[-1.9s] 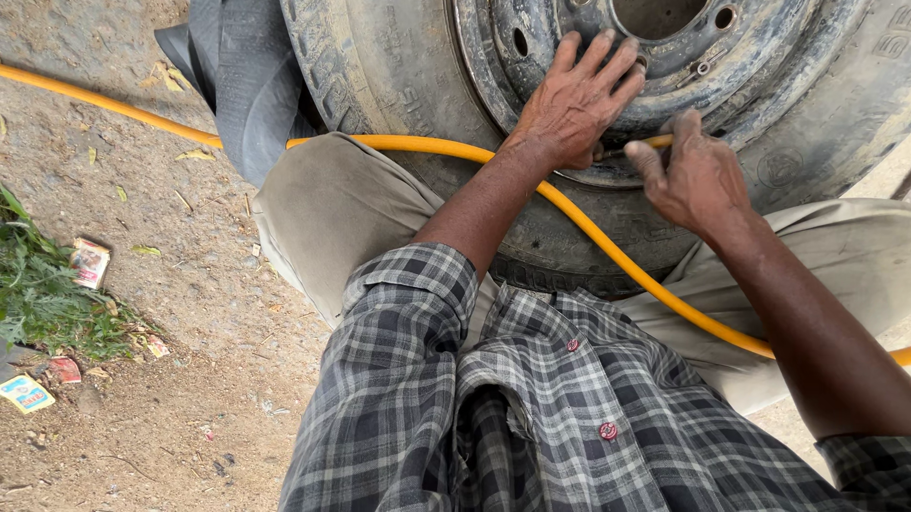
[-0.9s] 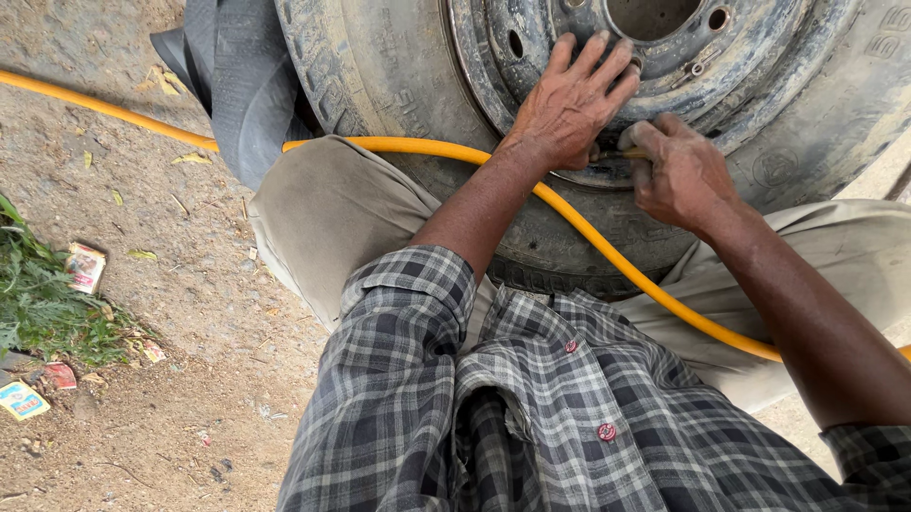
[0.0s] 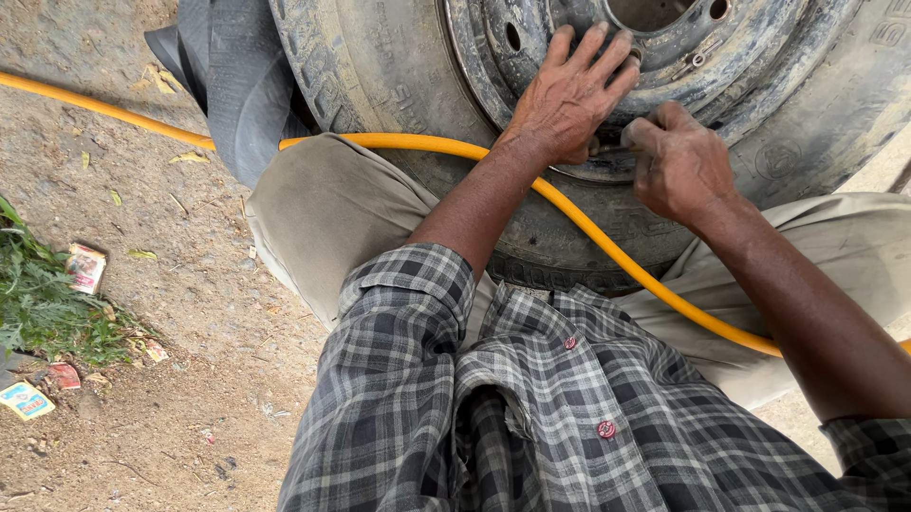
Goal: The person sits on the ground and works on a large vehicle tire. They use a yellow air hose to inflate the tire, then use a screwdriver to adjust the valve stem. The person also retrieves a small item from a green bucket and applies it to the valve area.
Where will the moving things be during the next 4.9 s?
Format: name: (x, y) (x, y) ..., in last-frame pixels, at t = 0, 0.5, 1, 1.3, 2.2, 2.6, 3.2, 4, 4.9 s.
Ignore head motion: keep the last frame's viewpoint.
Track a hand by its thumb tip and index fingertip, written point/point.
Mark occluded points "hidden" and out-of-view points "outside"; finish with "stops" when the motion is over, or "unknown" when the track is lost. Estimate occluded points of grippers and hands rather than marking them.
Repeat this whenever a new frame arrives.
small screwdriver with yellow handle: (623, 146) (694, 126) outside outside hidden hidden hidden hidden hidden
yellow air hose: (545, 191) (545, 191) (545, 191) (545, 191) (545, 191) (545, 191) (545, 191) (545, 191) (630, 178)
small metal valve piece: (700, 57) (700, 57) (700, 57) (700, 57) (687, 85) hidden hidden hidden hidden
left hand: (574, 135)/(635, 62) (585, 139)/(642, 60) (592, 145)/(637, 56) (593, 146)/(639, 61) (590, 155)/(639, 67) (586, 150)/(635, 68) (582, 149)/(631, 70) (578, 146)/(634, 69) (595, 58)/outside
right hand: (640, 150)/(634, 143) (681, 134)/(697, 137) outside outside (714, 97)/(689, 83) (656, 149)/(640, 147) (635, 148)/(645, 141) (629, 146)/(650, 158) (723, 236)/(686, 198)

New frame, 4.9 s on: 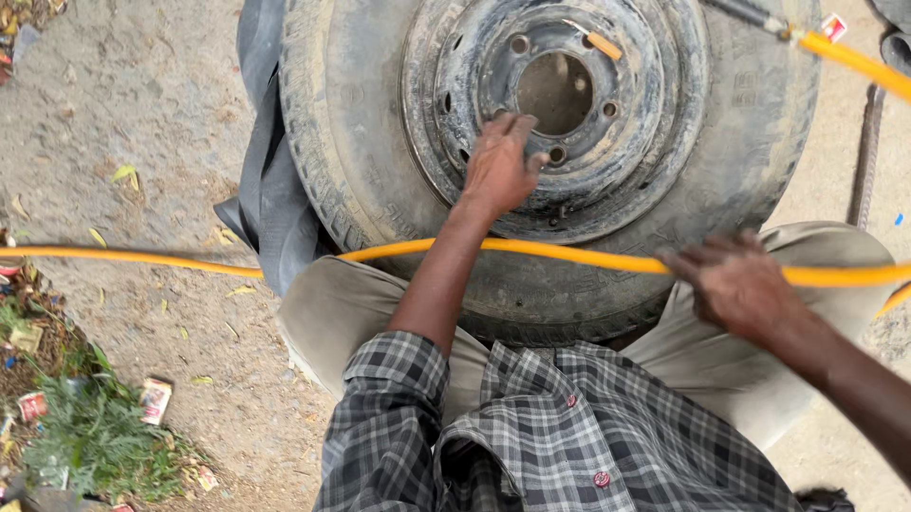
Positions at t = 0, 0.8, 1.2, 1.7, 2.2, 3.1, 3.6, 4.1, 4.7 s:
yellow air hose: (569, 255) outside outside outside outside outside hidden hidden hidden
left hand: (538, 158)/(531, 114) (556, 128)/(528, 72) (434, 371)/(387, 303) outside outside outside outside outside outside
right hand: (679, 279)/(640, 252) (862, 222)/(892, 181) (823, 370)/(829, 306) unknown

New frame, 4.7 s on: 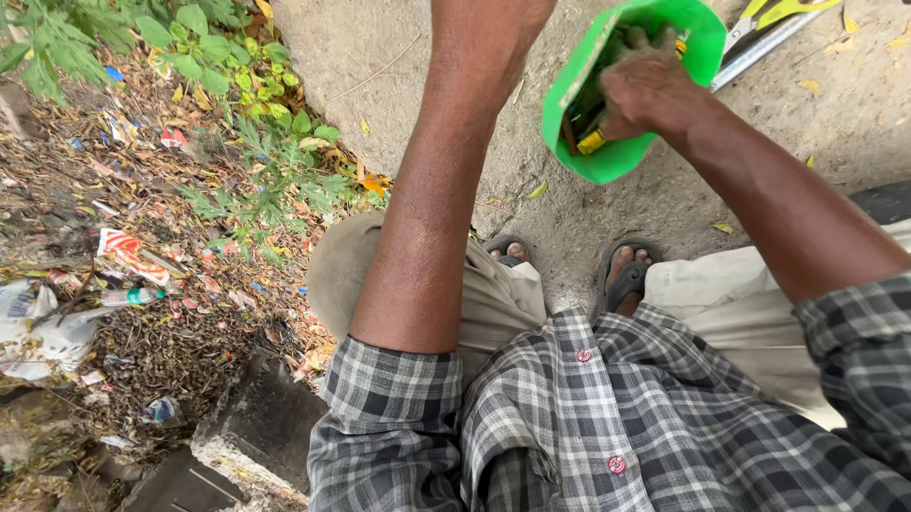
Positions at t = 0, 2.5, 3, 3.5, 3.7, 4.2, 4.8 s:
green plastic bucket: (631, 88) (637, 67) (646, 84) (581, 34) stops
right hand: (614, 126)/(620, 101) (596, 48)/(596, 49) (600, 87)/(606, 86) (616, 151)/(611, 137) (544, 171)/(531, 158) (881, 456)/(876, 418) outside

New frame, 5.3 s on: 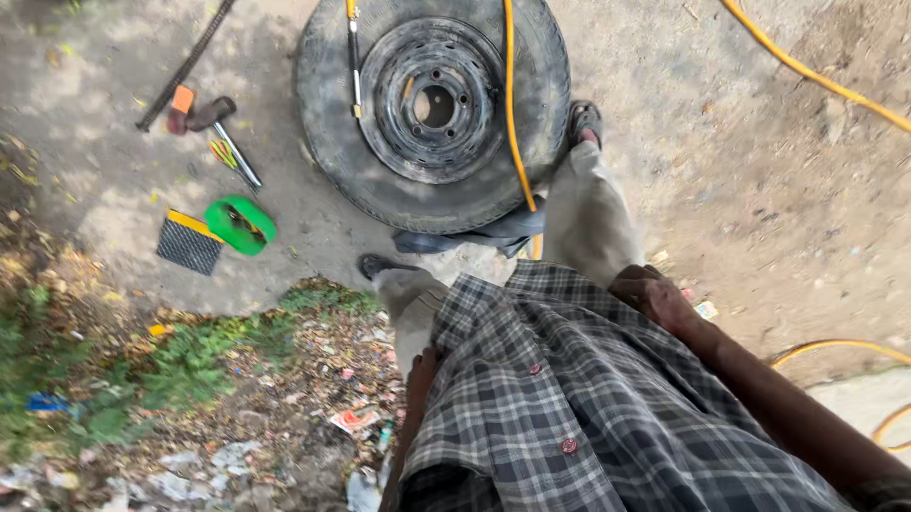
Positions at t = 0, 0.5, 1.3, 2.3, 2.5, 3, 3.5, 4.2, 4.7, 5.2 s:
yellow air hose: (510, 114) (510, 114) (510, 114) (417, 196) (419, 196) (420, 187) stops
left hand: (453, 352)/(444, 344) (525, 368)/(501, 364) (631, 373)/(645, 373) (430, 203)/(430, 232) (430, 203)/(428, 235) (410, 194)/(403, 194) (413, 177)/(408, 178) (413, 176)/(410, 175) (411, 178)/(398, 176) (402, 150)/(385, 139)
right hand: (636, 292)/(620, 289) (704, 282)/(688, 279) (713, 191)/(709, 194) (422, 160)/(420, 159) (426, 165)/(424, 168) (408, 143)/(407, 147) (390, 146)/(388, 145) (417, 160)/(419, 147) (413, 156)/(414, 148) (412, 159)/(412, 154)

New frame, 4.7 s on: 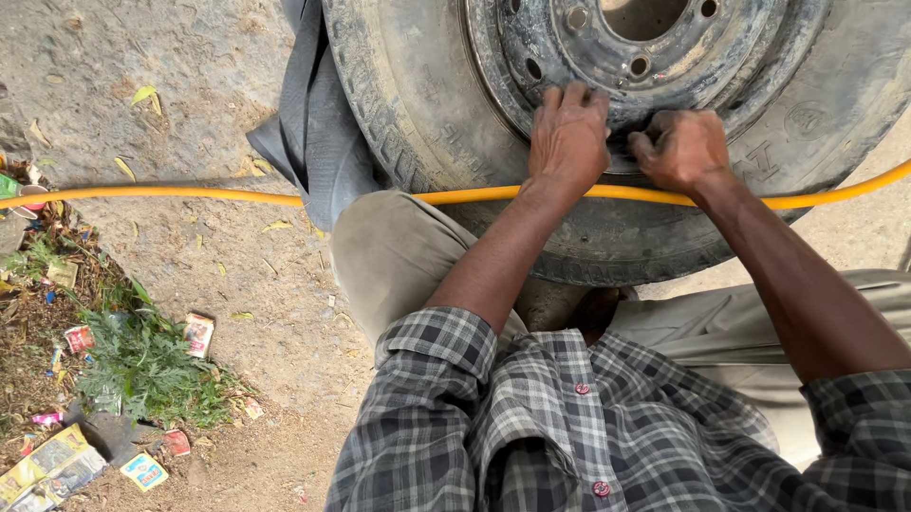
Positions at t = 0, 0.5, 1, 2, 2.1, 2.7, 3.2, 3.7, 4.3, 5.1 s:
left hand: (594, 137)/(601, 104) (632, 107)/(684, 69) (589, 130)/(613, 47) (599, 121)/(648, 62) (601, 120)/(645, 66) (607, 119)/(622, 85) (616, 117)/(625, 104) (653, 87)/(661, 60) (637, 118)/(639, 116) (623, 115)/(636, 103)
right hand: (633, 139)/(648, 141) (636, 140)/(643, 141) (626, 154)/(642, 139) (617, 140)/(612, 132) (616, 136)/(609, 124) (645, 122)/(629, 105) (647, 162)/(646, 120) (635, 174)/(627, 147) (634, 161)/(641, 136) (628, 163)/(628, 132)

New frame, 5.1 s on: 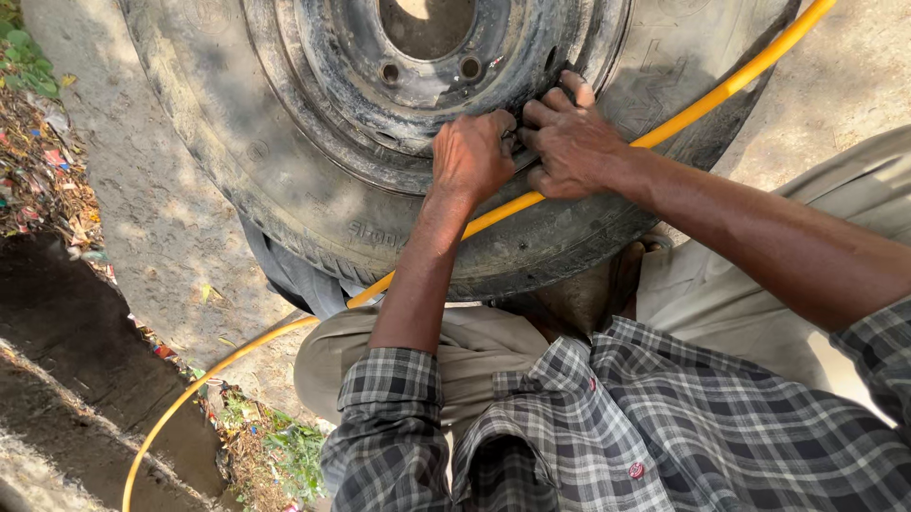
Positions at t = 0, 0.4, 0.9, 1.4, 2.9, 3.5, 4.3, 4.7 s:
small screwdriver with yellow handle: hidden hidden hidden hidden hidden outside (540, 22) (452, 75)
left hand: (502, 141)/(508, 122) (491, 144)/(514, 114) (494, 141)/(506, 124) (497, 148)/(512, 125) (502, 133)/(498, 127) (502, 134)/(496, 128) (509, 141)/(502, 135) (505, 144)/(497, 137)
right hand: (538, 173)/(528, 137) (536, 180)/(531, 139) (544, 168)/(526, 121) (544, 169)/(537, 121) outside outside (539, 27)/(541, 28) (461, 70)/(455, 67)

